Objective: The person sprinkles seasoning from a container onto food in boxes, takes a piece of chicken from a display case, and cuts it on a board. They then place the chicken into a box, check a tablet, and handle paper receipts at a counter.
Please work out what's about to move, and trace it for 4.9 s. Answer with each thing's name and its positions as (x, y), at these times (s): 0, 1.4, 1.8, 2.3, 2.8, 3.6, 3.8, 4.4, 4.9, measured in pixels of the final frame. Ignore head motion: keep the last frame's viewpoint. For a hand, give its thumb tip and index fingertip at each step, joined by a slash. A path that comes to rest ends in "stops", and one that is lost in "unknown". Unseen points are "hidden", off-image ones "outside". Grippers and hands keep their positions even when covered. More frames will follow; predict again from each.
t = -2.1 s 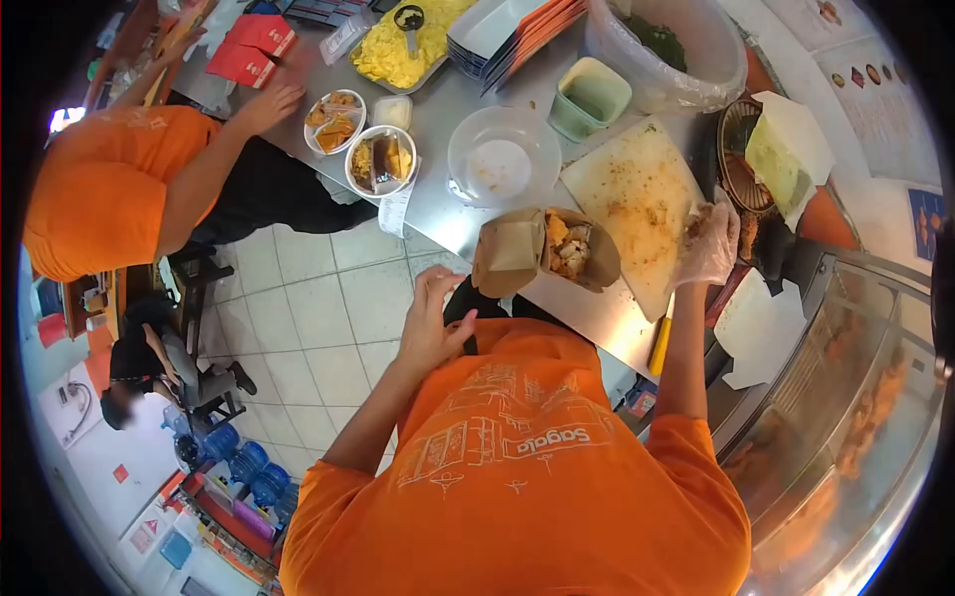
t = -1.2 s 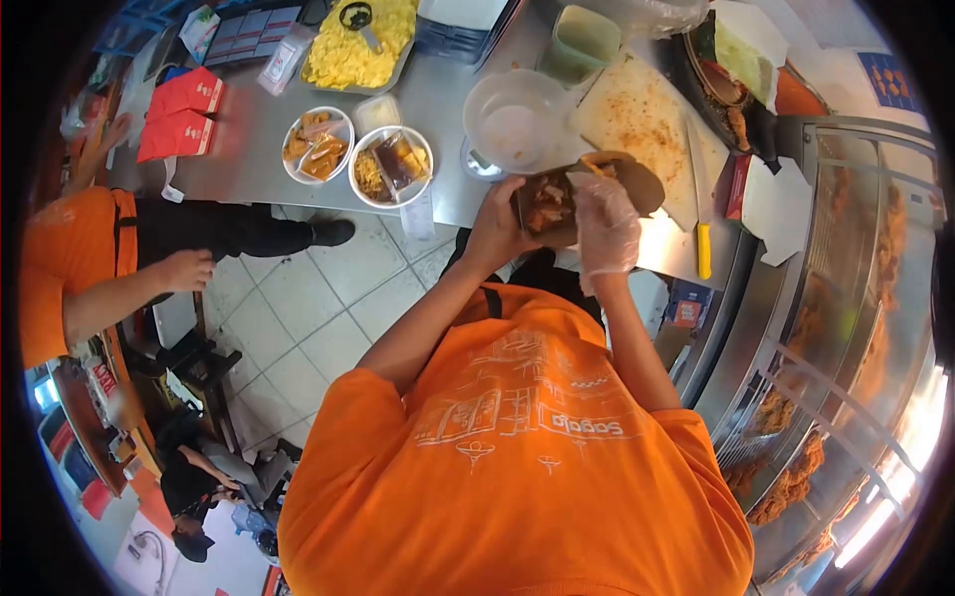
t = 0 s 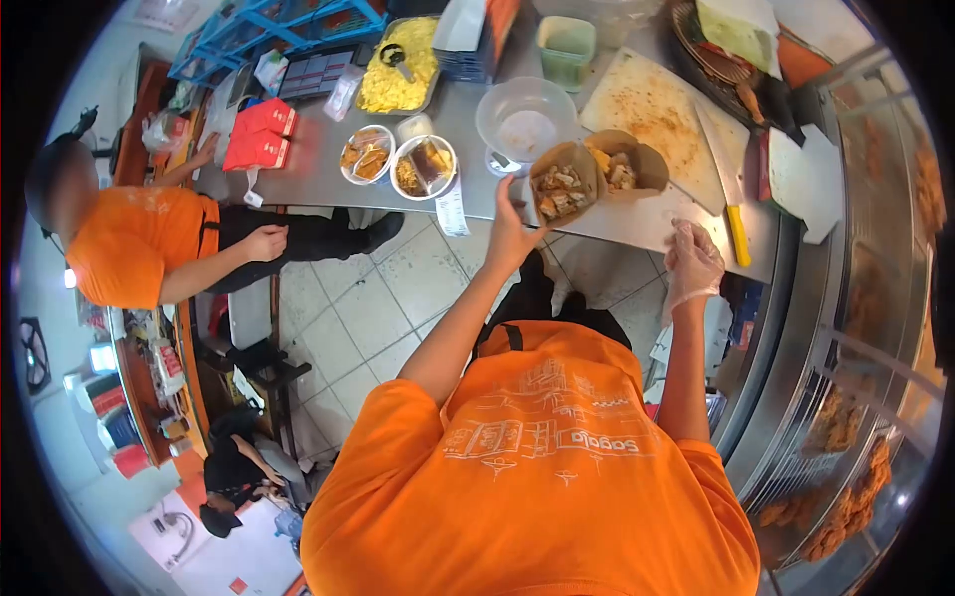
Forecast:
lime green measuring spoon: hidden (667, 585) (666, 587) outside outside outside outside outside outside
blue plastic lid: hidden outside outside outside (658, 592) (631, 565) (631, 585) (633, 577) (633, 577)
yellow-green container of orange seasoning: hidden hidden hidden (658, 586) (658, 586) (658, 586) (658, 586) (658, 594) outside
left hand: (553, 227)/(509, 178) (646, 558)/(672, 556) (655, 561)/(675, 557) (643, 571)/(647, 574) (646, 591)/outside (621, 576)/(627, 580) outside outside outside
right hand: (680, 225)/(674, 222) (671, 593)/(668, 590) (667, 586)/(664, 582) outside outside outside outside outside outside

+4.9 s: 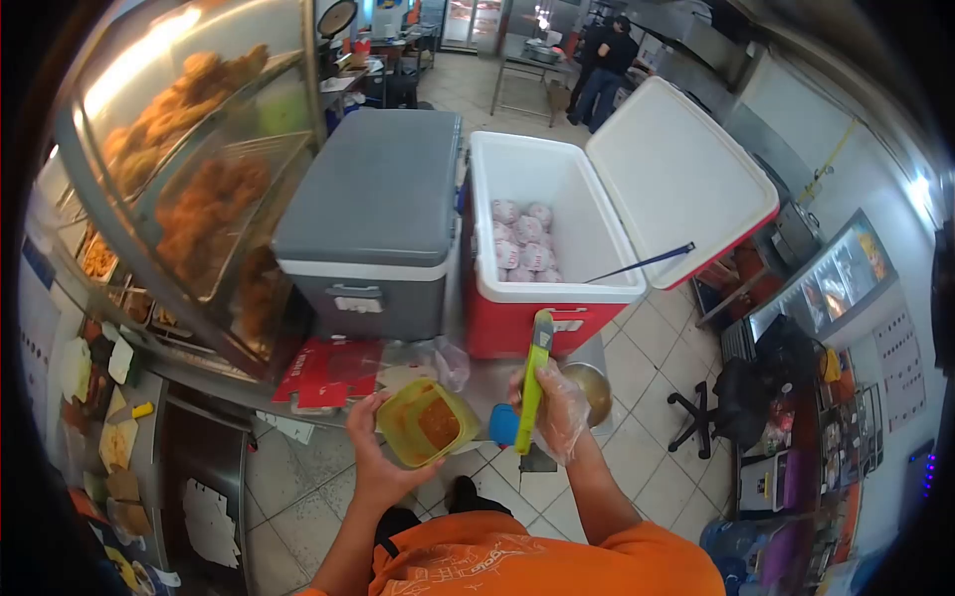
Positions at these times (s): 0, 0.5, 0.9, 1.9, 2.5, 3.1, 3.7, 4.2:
lime green measuring spoon: (534, 381) (186, 493) (156, 555) hidden hidden hidden hidden hidden
yellow-green container of orange seasoning: (425, 422) (210, 525) (174, 563) hidden hidden hidden hidden hidden
left hand: (439, 456)/(378, 396) (229, 549)/(169, 524) (183, 573)/(146, 564) unknown
right hand: (539, 369)/(529, 362) (186, 495)/(184, 481) (159, 558)/(155, 550) unknown

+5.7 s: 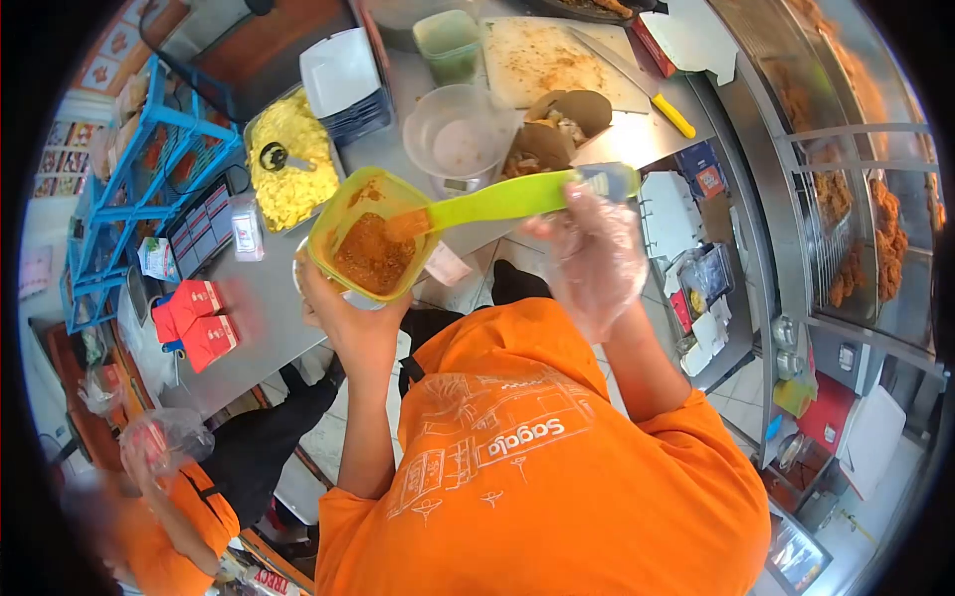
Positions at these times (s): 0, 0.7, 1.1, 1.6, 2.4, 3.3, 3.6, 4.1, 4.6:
lime green measuring spoon: (515, 198) (604, 154) (596, 157) (625, 143) (596, 206) (638, 178) (673, 209) (635, 172) (604, 159)
yellow-green container of orange seasoning: (372, 235) (434, 227) (454, 237) (492, 238) (531, 229) (541, 183) (540, 206) (434, 235) (408, 260)
left hand: (405, 274)/(329, 239) (482, 257)/(403, 223) (496, 265)/(431, 234) (511, 267)/(462, 229) (528, 260)/(487, 207) (554, 236)/(538, 166) (555, 256)/(537, 176) (480, 277)/(411, 235) (465, 294)/(387, 262)
right hand: (578, 183)/(559, 180) (622, 155)/(618, 155) (606, 159)/(610, 154) (641, 141)/(640, 139) (595, 222)/(597, 202) (653, 180)/(646, 164) (698, 206)/(676, 199) (664, 175)/(656, 177) (617, 163)/(616, 162)

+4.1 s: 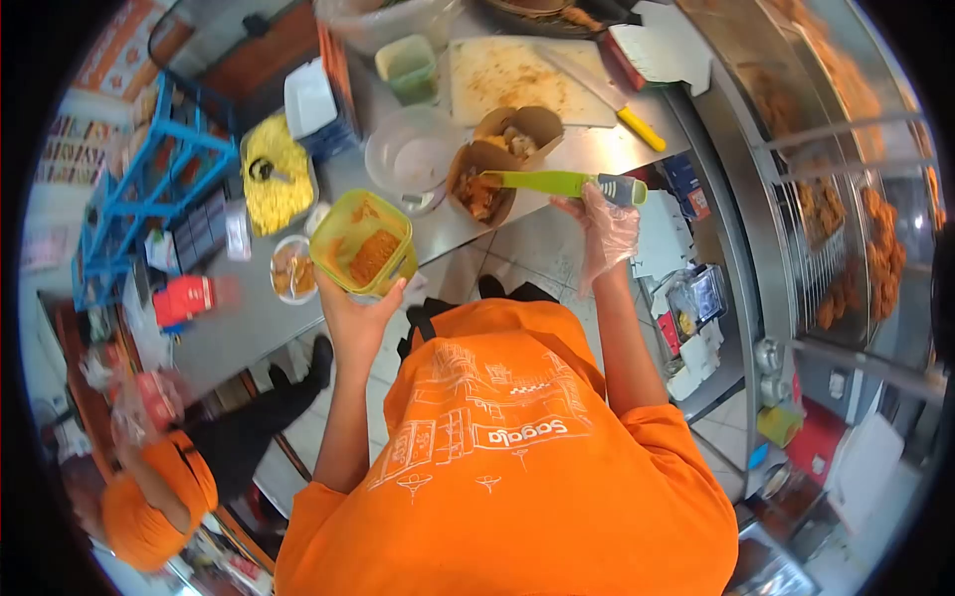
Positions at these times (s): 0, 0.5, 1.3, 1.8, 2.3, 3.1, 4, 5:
lime green measuring spoon: (560, 183) (531, 172) (537, 166) (562, 123) (450, 152) (372, 208) (205, 193) (282, 267)
yellow-green container of orange seasoning: (363, 244) (342, 265) (332, 168) stops
white paper receipt: hidden hidden hidden hidden hidden (341, 371) (176, 364) (179, 384)
left hand: (401, 283)/(341, 244) (388, 297)/(324, 266) (341, 199)/(314, 154) (247, 257)/(221, 239) (384, 361)/(382, 353) (355, 369)/(349, 363) (191, 358)/(175, 364) (180, 392)/(178, 394)
right hand: (589, 185)/(583, 188) (544, 175)/(545, 175) (552, 168)/(556, 163) (572, 127)/(570, 125) (406, 102)/(405, 111) (363, 211)/(355, 173) (194, 173)/(209, 160) (268, 233)/(275, 215)

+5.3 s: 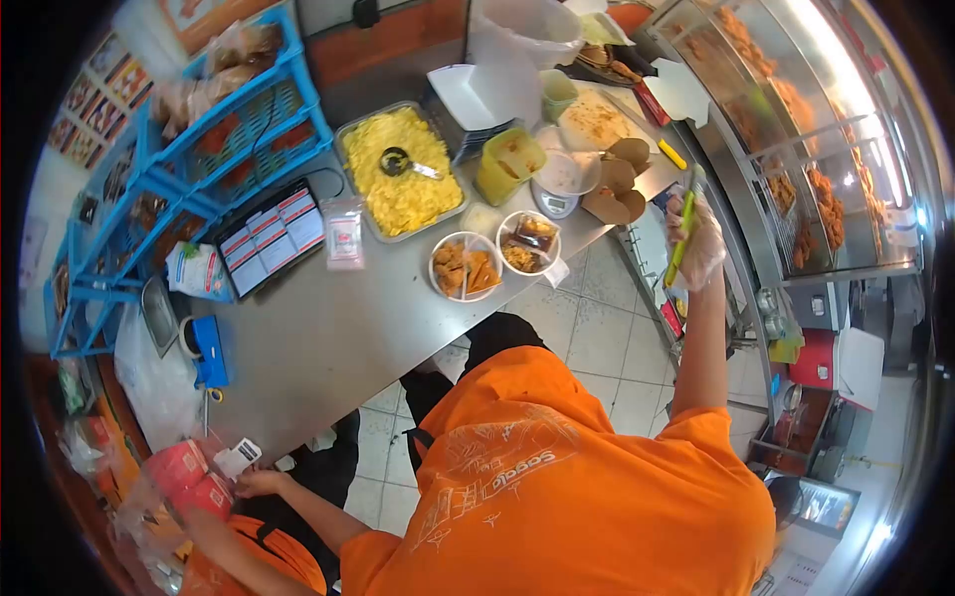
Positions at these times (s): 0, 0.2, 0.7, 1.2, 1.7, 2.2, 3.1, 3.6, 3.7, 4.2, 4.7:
lime green measuring spoon: (683, 226) (691, 172) (569, 75) (656, 76) (769, 210) (791, 269) (789, 227) (763, 216) (764, 211) (739, 188) (708, 151)
pale green container of green seasoning: (557, 94) (557, 94) (553, 93) (639, 90) (731, 213) (757, 256) (742, 226) (723, 222) (718, 218) (701, 198) (670, 169)
white paper receipt: (237, 457) (239, 461) (285, 421) hidden hidden hidden hidden hidden hidden hidden hidden
left hand: (235, 476)/(233, 481) (239, 473)/(238, 464) (327, 394)/(312, 391) (609, 204)/(619, 190) (703, 237)/(704, 192) (737, 263)/(759, 235) (724, 235)/(738, 201) (707, 234)/(717, 199) (704, 233)/(711, 196) (683, 216)/(687, 174) (657, 200)/(647, 152)
right hand: (698, 195)/(686, 194) (687, 151)/(677, 152) (569, 89)/(569, 82) (654, 101)/(656, 86) (758, 228)/(755, 219) (782, 286)/(780, 276) (778, 230)/(775, 229) (757, 216)/(750, 220) (760, 209)/(752, 215) (733, 192)/(727, 192) (711, 150)/(703, 158)

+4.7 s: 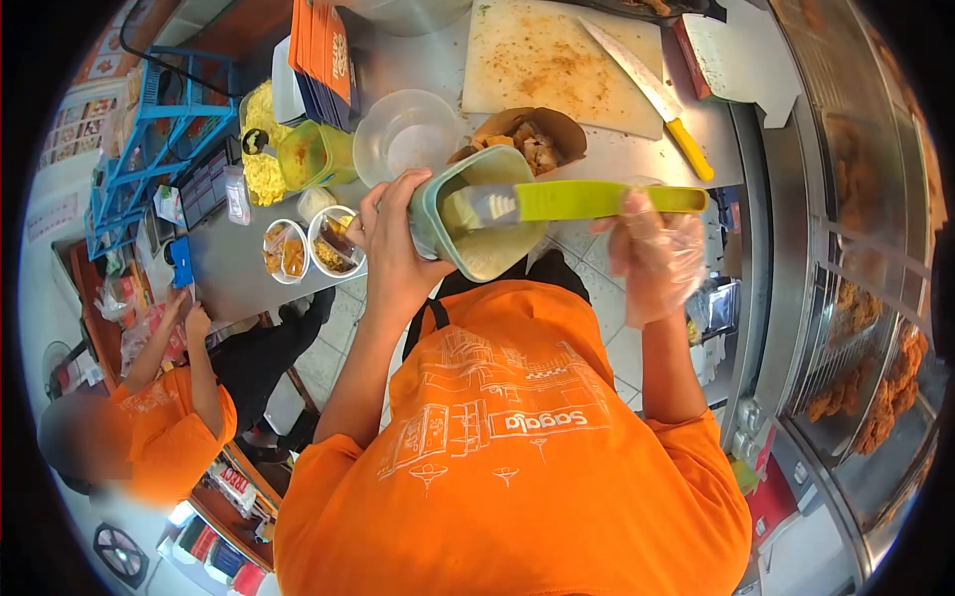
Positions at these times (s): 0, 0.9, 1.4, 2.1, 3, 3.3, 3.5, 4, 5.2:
brown paper food box: (475, 196) (475, 196) (475, 196) (475, 196) (475, 196) (475, 196) (475, 196) (478, 213) (213, 304)
chopped fried chicken pieces: (474, 197) (474, 197) (474, 197) (474, 197) (474, 197) (474, 197) (474, 197) (473, 216) (218, 300)
lime green measuring spoon: (575, 201) (594, 134) (591, 139) (580, 138) (448, 9) (400, 34) stops
pale green container of green seasoning: (477, 213) (380, 179) (380, 176) (375, 175) (409, 32) (382, 43) stops
left hand: (464, 251)/(424, 175) (406, 224)/(352, 176) (402, 217)/(358, 177) (405, 222)/(345, 173) (423, 73)/(390, 29) (399, 81)/(358, 51) (397, 198)/(372, 151) (496, 236)/(429, 204) (232, 294)/(213, 304)
right hand: (624, 195)/(605, 203) (614, 133)/(610, 145) (608, 141)/(606, 150) (594, 149)/(596, 147) (465, 8)/(478, 21) (407, 35)/(429, 27) (483, 35)/(487, 18) (666, 197)/(666, 178) (394, 207)/(396, 184)

